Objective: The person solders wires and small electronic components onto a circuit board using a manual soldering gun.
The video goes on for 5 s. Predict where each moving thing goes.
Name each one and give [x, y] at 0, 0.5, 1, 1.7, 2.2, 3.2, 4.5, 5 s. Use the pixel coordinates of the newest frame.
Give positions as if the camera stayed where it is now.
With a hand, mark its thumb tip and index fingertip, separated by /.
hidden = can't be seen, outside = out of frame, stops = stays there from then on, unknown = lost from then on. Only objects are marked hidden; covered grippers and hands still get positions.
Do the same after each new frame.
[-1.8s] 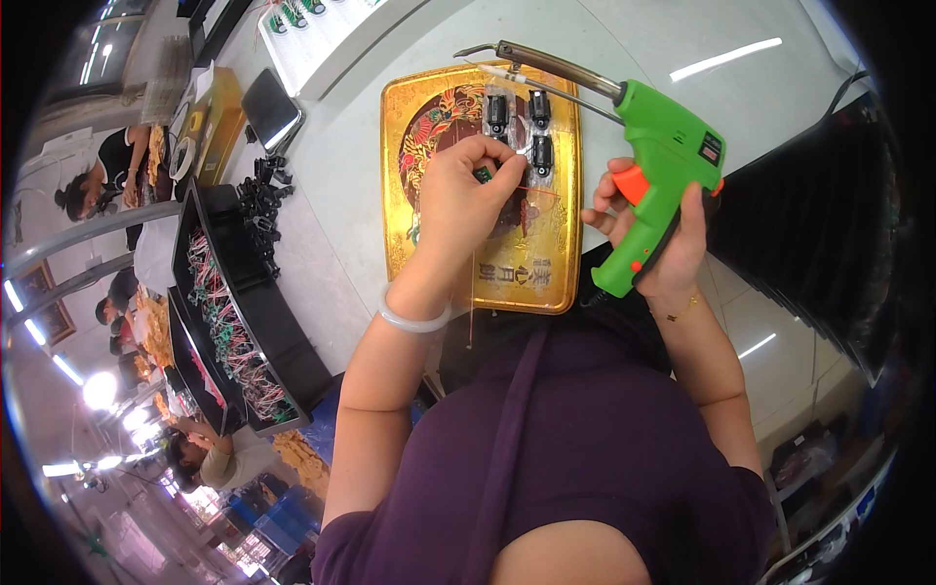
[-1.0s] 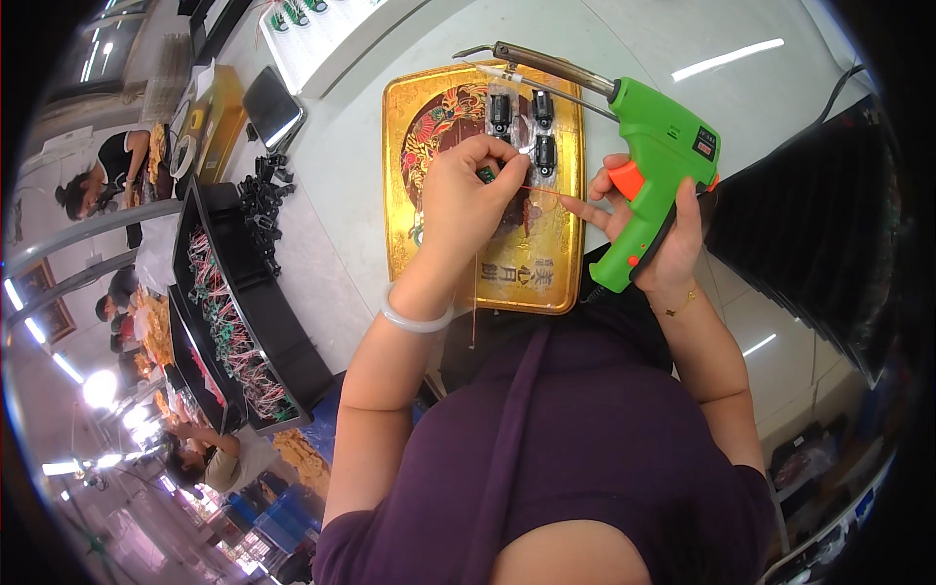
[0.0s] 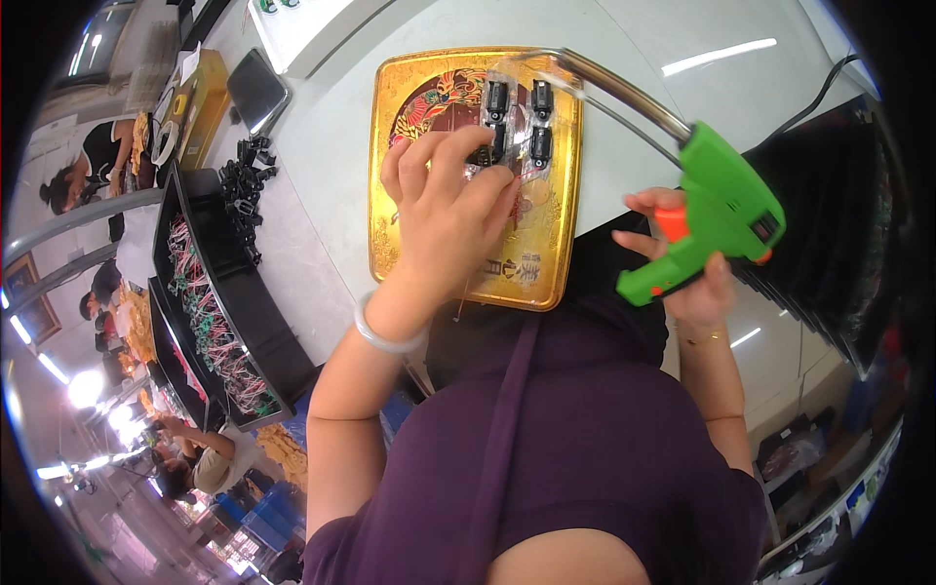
green soldering gun: [717, 197] [719, 210] [710, 206] [708, 215] [709, 218] [712, 212] [721, 196] [642, 130]
right hand: [742, 256]/[673, 193] [739, 269]/[683, 237] [727, 257]/[682, 236] [717, 268]/[680, 250] [718, 269]/[683, 257] [743, 270]/[679, 252] [755, 257]/[680, 211] [683, 170]/[597, 146]

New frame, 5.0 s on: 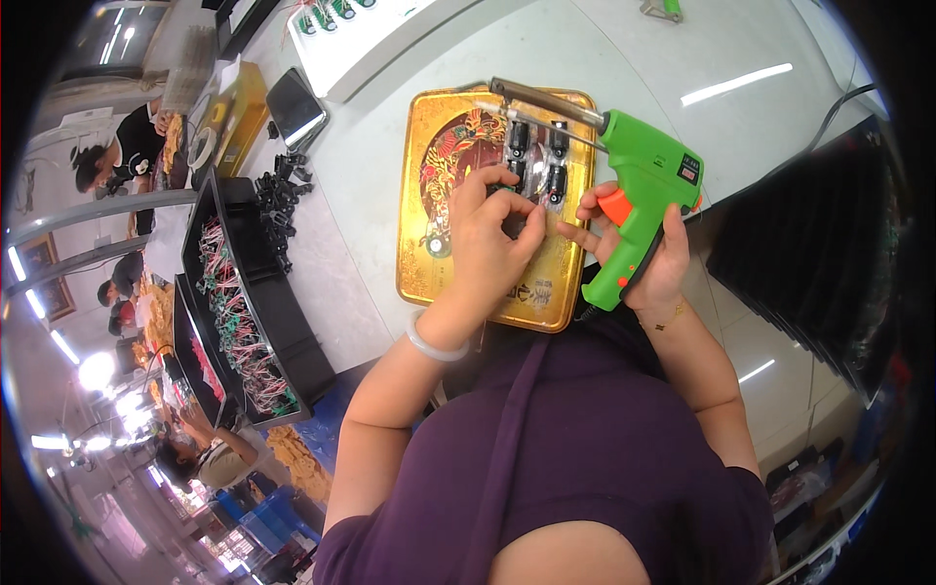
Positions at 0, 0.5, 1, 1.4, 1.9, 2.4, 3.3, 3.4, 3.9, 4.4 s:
green circuit board with wires: [502, 189] [499, 187] [489, 193] [459, 238] [137, 304] hidden hidden hidden hidden hidden
green circuit board with wires: hidden hidden hidden hidden hidden hidden [298, 6] [285, 17] [117, 85] [195, 245]
small black plastic socket: [557, 183] [557, 183] [557, 183] [524, 216] [149, 279] hidden hidden hidden hidden hidden
left hand: [536, 215]/[527, 214] [533, 214]/[523, 208] [507, 210]/[479, 192] [476, 246]/[459, 230] [129, 310]/[128, 309] [171, 197]/[159, 199] [310, 2]/[301, 8] [288, 14]/[277, 16] [109, 85]/[108, 79] [194, 243]/[194, 216]
right hand: [683, 205]/[605, 182] [678, 204]/[606, 183] [673, 202]/[606, 178] [686, 203]/[621, 182] [677, 199]/[613, 180] [681, 207]/[619, 190] [671, 223]/[616, 197] [671, 223]/[615, 197] [670, 214]/[612, 194] [675, 204]/[625, 181]

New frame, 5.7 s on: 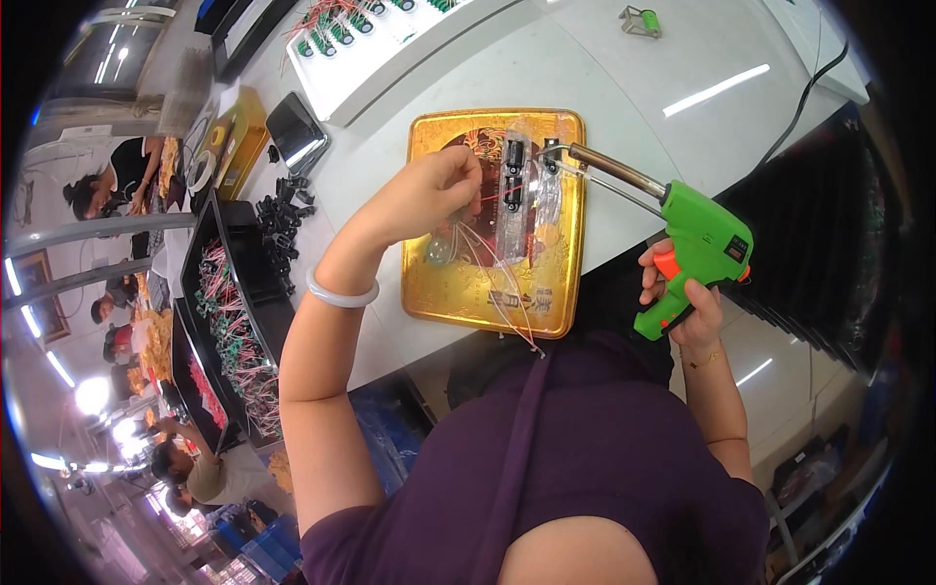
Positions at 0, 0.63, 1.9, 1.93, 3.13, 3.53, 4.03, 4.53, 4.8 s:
green soldering gun: [698, 230] [691, 232] [667, 230] [666, 230] [680, 234] [689, 230] [688, 231] [690, 224] [684, 232]
left hand: [481, 186]/[476, 194] [490, 199]/[486, 204] [504, 201]/[493, 207] [504, 201]/[493, 207] [502, 198]/[493, 205] [503, 199]/[493, 205] [501, 200]/[492, 205] [495, 215]/[497, 207] [496, 222]/[491, 215]
right hand: [693, 281]/[656, 247] [690, 286]/[652, 249] [672, 279]/[645, 257] [672, 278]/[645, 257] [685, 283]/[650, 259] [707, 281]/[657, 251] [705, 282]/[656, 251] [701, 286]/[658, 234] [702, 291]/[660, 235]

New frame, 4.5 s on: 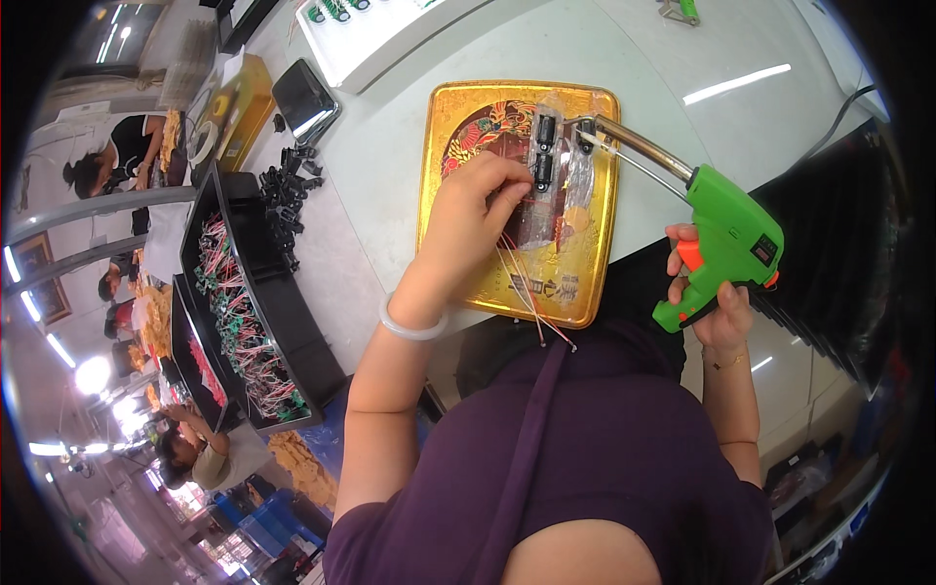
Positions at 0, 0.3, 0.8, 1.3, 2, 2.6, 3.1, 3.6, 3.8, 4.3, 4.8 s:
green soldering gun: [724, 219] [717, 227] [707, 216] [702, 212] [702, 217] [703, 225] [674, 150] [662, 141] [664, 139] stops
green circuit board with wires: hidden [481, 177] [465, 184] [466, 183] [468, 181] [467, 181] [471, 181] [474, 182] [476, 182] [446, 222] [147, 276]
small black plastic socket: [543, 171] [543, 171] [543, 171] [543, 171] [543, 171] [543, 171] [543, 171] [543, 171] [543, 171] [507, 197] [152, 253]
left hand: [520, 192]/[523, 183] [521, 199]/[516, 192] [527, 198]/[519, 204] unknown
right hand: [732, 284]/[689, 226] [733, 290]/[691, 227] [731, 268]/[688, 235] [729, 259]/[685, 238] [722, 267]/[686, 246] [724, 275]/[684, 251] [706, 193]/[636, 168] [691, 175]/[629, 155] [690, 175]/[631, 153] [700, 179]/[641, 157] [693, 171]/[636, 153]

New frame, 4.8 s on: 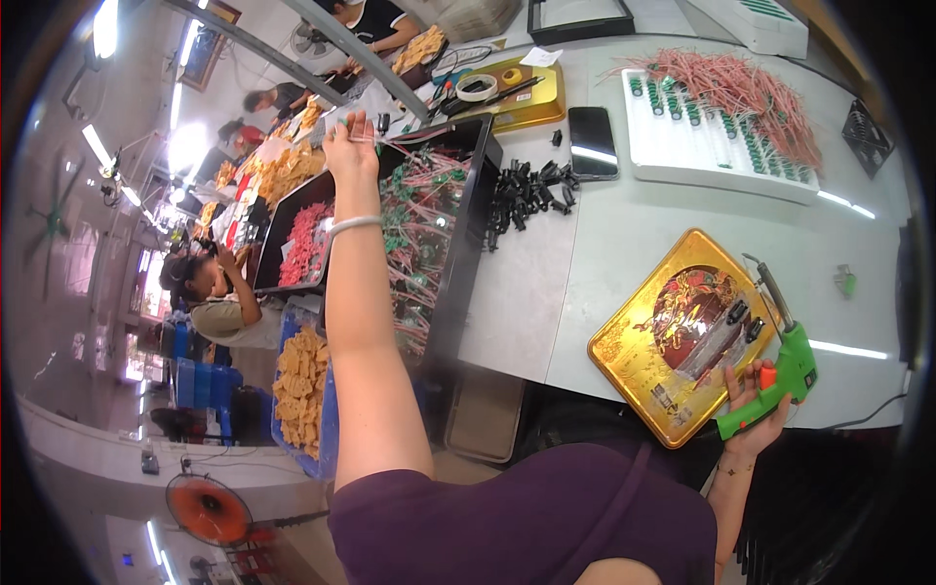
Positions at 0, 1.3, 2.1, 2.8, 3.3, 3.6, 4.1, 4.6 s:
green circuit board with wires: hidden hidden hidden hidden hidden hidden [625, 57] [642, 67]
left hand: [333, 128]/[339, 122] [646, 87]/[645, 73] [639, 97]/[640, 86] [637, 87]/[638, 74] [642, 86]/[651, 80] [647, 83]/[654, 69] [630, 63]/[626, 48] [642, 77]/[634, 59]
right hand: [791, 395]/[770, 363] [777, 409]/[761, 375] stops

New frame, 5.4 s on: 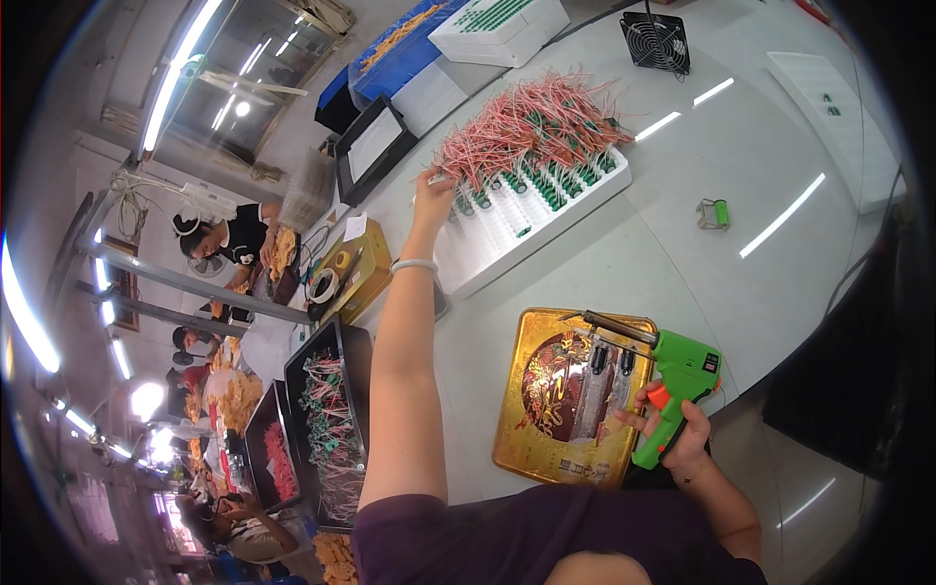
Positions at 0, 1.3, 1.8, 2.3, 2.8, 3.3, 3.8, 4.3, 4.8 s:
green soldering gun: [682, 366] [696, 355] [694, 413] [675, 419] [690, 404] [711, 362] [677, 408] [684, 407] [690, 408]
green circuit board with wires: [436, 180] [404, 412] [538, 480] [586, 492] [574, 450] hidden hidden hidden hidden
left hand: [453, 191]/[438, 172] [425, 426]/[419, 419] [548, 485]/[556, 487] [609, 499]/[604, 494] [590, 464]/[581, 461] [594, 357]/[588, 363] [568, 395]/[565, 398] [538, 380]/[535, 385] [566, 379]/[567, 378]
right hand: [688, 403]/[656, 385] [698, 392]/[666, 371] [653, 466]/[651, 420] [616, 490]/[629, 438] [628, 466]/[646, 414] [686, 408]/[675, 372] [651, 457]/[651, 417] [657, 455]/[666, 417] [665, 460]/[675, 420]

